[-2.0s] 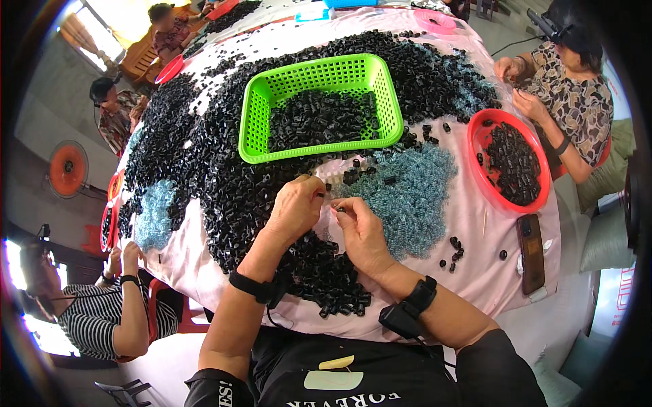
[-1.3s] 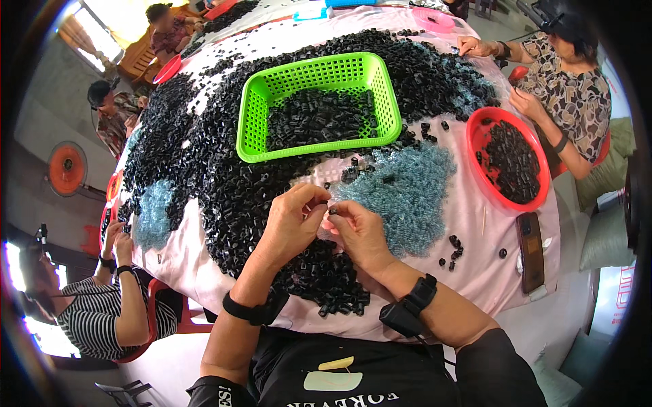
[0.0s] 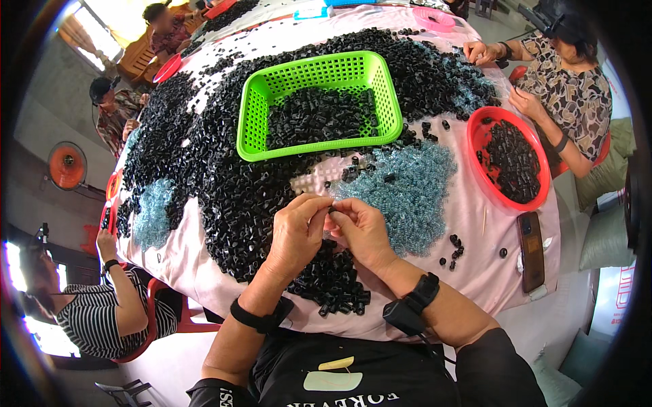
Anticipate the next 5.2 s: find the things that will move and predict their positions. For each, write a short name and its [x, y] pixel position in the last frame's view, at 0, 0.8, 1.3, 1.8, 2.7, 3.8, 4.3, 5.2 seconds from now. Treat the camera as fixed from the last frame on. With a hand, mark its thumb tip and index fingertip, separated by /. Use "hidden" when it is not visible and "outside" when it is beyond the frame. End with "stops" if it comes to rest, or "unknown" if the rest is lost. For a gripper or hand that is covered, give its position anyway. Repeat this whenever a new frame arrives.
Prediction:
left hand: [325, 209]/[329, 201] [325, 208]/[330, 202] [331, 227]/[331, 202] [329, 224]/[326, 202] [331, 225]/[328, 207] [315, 208]/[319, 202] [323, 216]/[324, 205] [332, 227]/[331, 205]

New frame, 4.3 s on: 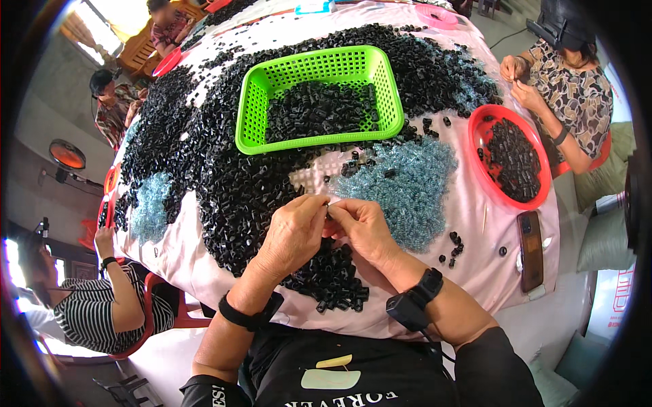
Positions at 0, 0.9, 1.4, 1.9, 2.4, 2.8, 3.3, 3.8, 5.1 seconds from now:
left hand: [323, 211]/[324, 200] [332, 223]/[330, 200] [330, 219]/[328, 197] [323, 214]/[325, 196] [313, 208]/[320, 198] [316, 207]/[327, 197] [320, 212]/[332, 200] [321, 211]/[323, 196] [324, 220]/[327, 196]

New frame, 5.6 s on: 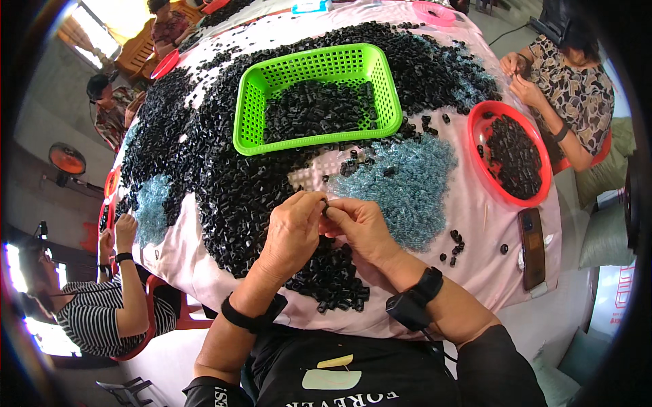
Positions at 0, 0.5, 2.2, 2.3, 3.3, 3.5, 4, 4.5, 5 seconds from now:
small black plastic housing: [325, 206] [325, 206] [349, 219] [350, 220] hidden hidden hidden hidden hidden
left hand: [319, 204]/[322, 198] [318, 205]/[322, 199] [348, 230]/[345, 213] [348, 230]/[345, 213] [305, 163]/[308, 154] [320, 181]/[326, 170] [325, 187]/[327, 178] [320, 190]/[321, 187] [317, 194]/[314, 191]
right hand: [328, 209]/[317, 212] [328, 208]/[319, 213] [349, 193]/[334, 212] [349, 192]/[335, 213] [334, 206]/[326, 207] [337, 205]/[330, 200] [345, 204]/[335, 204] [345, 204]/[336, 201] [343, 203]/[335, 197]

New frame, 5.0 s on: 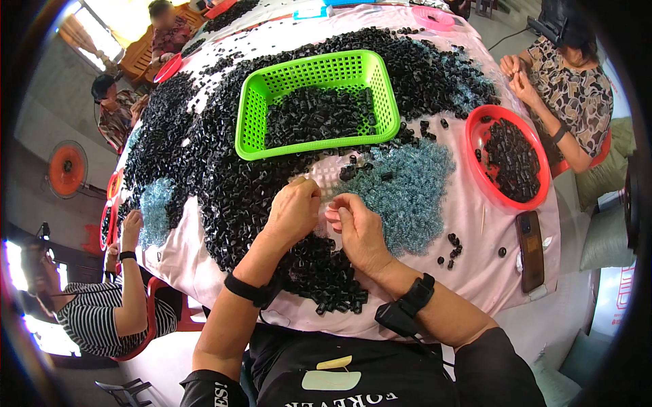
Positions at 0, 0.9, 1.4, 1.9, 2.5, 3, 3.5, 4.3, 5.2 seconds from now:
small black plastic housing: hidden hidden hidden [328, 238] [324, 226] [330, 222] [327, 214] [323, 215] [311, 218]
left hand: [316, 198]/[314, 196] [326, 215]/[327, 206] [306, 214]/[307, 210] [327, 243]/[328, 235] [320, 230]/[318, 223] [327, 226]/[325, 224] [325, 218]/[324, 218] [319, 220]/[328, 216] [307, 219]/[319, 211]
right hand: [342, 207]/[334, 201] [331, 214]/[327, 207] [335, 213]/[328, 208] [332, 212]/[333, 211] [327, 213]/[328, 214] [330, 210]/[330, 197] [330, 209]/[327, 194] [324, 218]/[320, 210] [330, 214]/[327, 208]

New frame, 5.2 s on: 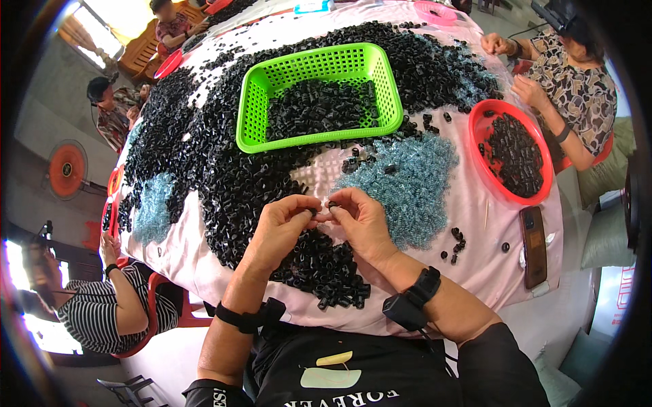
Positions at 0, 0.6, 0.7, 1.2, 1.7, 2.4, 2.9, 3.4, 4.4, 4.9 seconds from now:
small black plastic housing: [312, 212] [323, 209] [323, 211] hidden hidden [323, 207] [325, 210] [324, 215] [339, 219] [353, 222]
left hand: [308, 213]/[320, 205] [315, 206]/[319, 196] [315, 206]/[320, 196] [319, 208]/[327, 199] [330, 222]/[330, 191] [325, 223]/[325, 195] [326, 224]/[328, 197] [324, 226]/[328, 201] [345, 230]/[336, 217] [347, 235]/[345, 221]
right hand: [331, 208]/[329, 202] [324, 214]/[323, 201] [324, 215]/[324, 201] [327, 210]/[327, 193] [331, 208]/[327, 183] [328, 206]/[320, 195] [328, 210]/[318, 199] [327, 215]/[316, 202] [340, 198]/[325, 203] [355, 190]/[337, 215]

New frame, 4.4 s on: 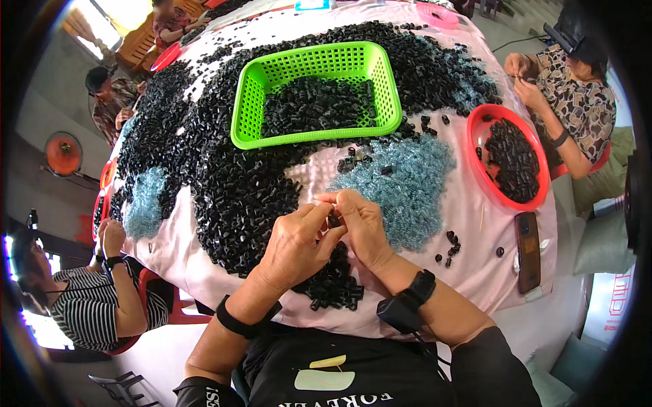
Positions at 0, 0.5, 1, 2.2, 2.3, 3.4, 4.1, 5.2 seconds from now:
small black plastic housing: [334, 219] [349, 222] [323, 210] hidden hidden [315, 209] hidden hidden
left hand: [340, 230]/[331, 217] [342, 235]/[341, 221] [324, 220]/[321, 192] [346, 234]/[341, 230] [346, 234]/[341, 230] [308, 208]/[314, 200] [311, 209]/[306, 210] [310, 204]/[311, 200]
right hand: [336, 198]/[320, 202] [351, 190]/[332, 214] [328, 205]/[318, 216] [344, 199]/[334, 215] [343, 199]/[333, 215] [316, 216]/[308, 213] [314, 219]/[307, 215] [314, 215]/[311, 208]

